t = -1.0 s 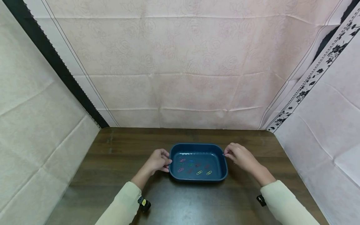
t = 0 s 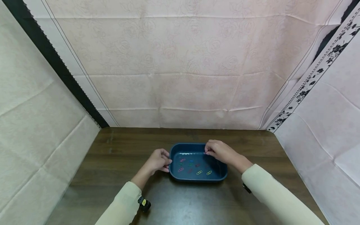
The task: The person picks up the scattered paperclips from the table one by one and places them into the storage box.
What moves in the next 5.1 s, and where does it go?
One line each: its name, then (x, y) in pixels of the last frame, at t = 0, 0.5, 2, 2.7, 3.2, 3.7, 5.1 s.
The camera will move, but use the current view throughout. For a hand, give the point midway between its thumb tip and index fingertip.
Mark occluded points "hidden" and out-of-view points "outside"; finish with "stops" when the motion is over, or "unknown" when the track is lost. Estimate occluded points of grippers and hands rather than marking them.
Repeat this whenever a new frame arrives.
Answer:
pink paperclip: (205, 153) (200, 156) (198, 162) stops
right hand: (205, 153) (200, 157) (196, 162) (197, 160) (199, 159) (208, 156) (233, 158)

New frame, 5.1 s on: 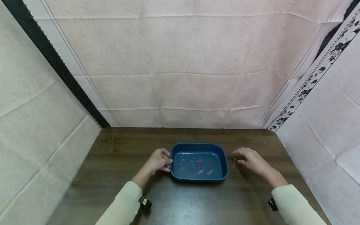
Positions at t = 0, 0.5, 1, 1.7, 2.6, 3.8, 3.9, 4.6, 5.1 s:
pale pink paperclip: (235, 161) (235, 161) (235, 161) (235, 163) (234, 164) (235, 161) (234, 159) (229, 151) (218, 151)
right hand: (234, 158) (233, 161) (233, 163) (236, 163) (235, 163) (235, 161) (235, 160) (229, 152) (218, 151)

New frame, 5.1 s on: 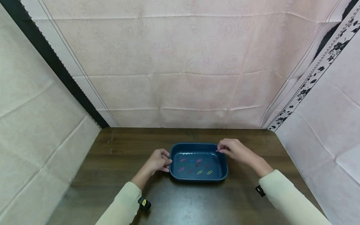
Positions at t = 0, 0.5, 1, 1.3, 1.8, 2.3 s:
pale pink paperclip: (218, 151) (209, 153) (206, 157) (205, 159) stops
right hand: (218, 151) (209, 154) (206, 158) stops

